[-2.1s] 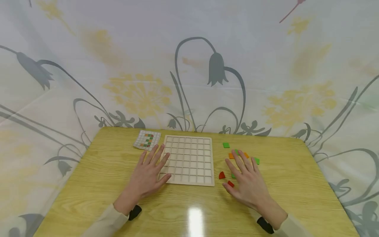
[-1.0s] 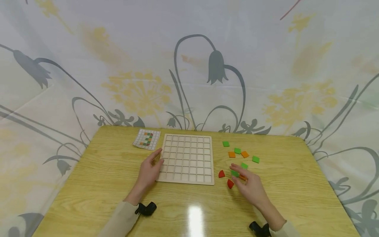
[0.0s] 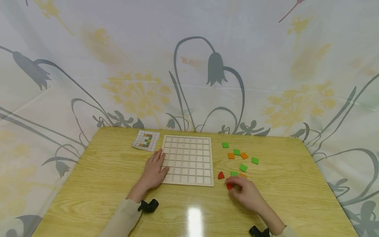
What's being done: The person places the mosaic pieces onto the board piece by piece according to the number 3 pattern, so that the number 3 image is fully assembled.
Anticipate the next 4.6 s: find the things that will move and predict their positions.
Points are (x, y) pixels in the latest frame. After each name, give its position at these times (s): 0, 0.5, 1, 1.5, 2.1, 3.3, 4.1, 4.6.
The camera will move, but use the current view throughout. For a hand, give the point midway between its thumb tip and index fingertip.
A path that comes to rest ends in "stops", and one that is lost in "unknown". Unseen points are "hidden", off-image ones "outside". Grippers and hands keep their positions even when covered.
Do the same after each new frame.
red quarter-circle tile: (229, 186) (230, 188) (230, 187) (230, 177) (218, 160) (197, 143) (195, 145) (195, 146)
right hand: (228, 186) (228, 187) (228, 187) (228, 178) (215, 162) (195, 144) stops

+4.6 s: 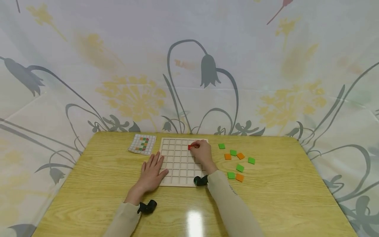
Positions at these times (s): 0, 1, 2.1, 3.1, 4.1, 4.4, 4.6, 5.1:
green square tile: (232, 176) (232, 176) (232, 176) (231, 175) (223, 164) (215, 158) (209, 155) (194, 150)
right hand: (193, 146) (210, 147) (231, 171) (231, 175) (223, 164) (215, 158) (209, 155) (195, 150)

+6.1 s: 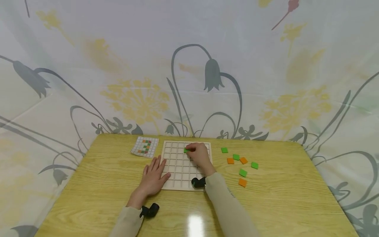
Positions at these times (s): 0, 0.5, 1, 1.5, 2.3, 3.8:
orange square tile: (230, 161) (230, 161) (230, 161) (230, 161) (230, 161) (216, 155)
right hand: (188, 150) (188, 150) (199, 146) (218, 146) (229, 158) (214, 154)

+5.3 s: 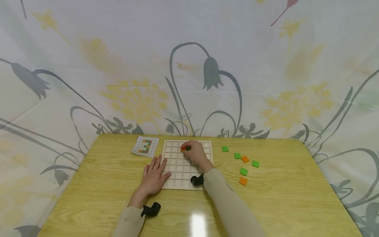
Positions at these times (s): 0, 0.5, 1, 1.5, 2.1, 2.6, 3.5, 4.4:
right hand: (183, 149) (181, 150) (181, 150) (185, 145) (213, 142) (232, 154) (243, 173) (245, 173)

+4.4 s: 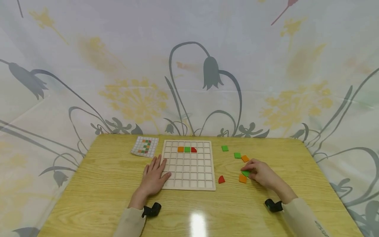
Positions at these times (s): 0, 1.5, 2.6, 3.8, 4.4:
green square tile: (246, 173) (229, 165) (199, 155) (194, 155) (194, 155)
right hand: (245, 173) (228, 165) (199, 155) (195, 155) (195, 154)

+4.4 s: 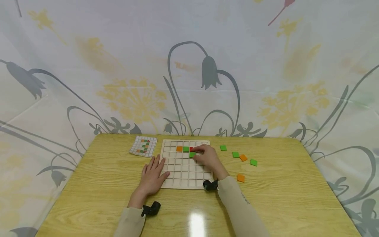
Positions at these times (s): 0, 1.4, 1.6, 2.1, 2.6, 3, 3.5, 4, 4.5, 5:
orange square tile: (241, 178) (241, 178) (241, 178) (241, 178) (241, 178) (241, 179) (241, 179) (241, 178) (241, 176) (236, 168)
right hand: (194, 154) (223, 157) (229, 162) (240, 173) (241, 177) (241, 178) (240, 178) (239, 177) (239, 175) (234, 169)

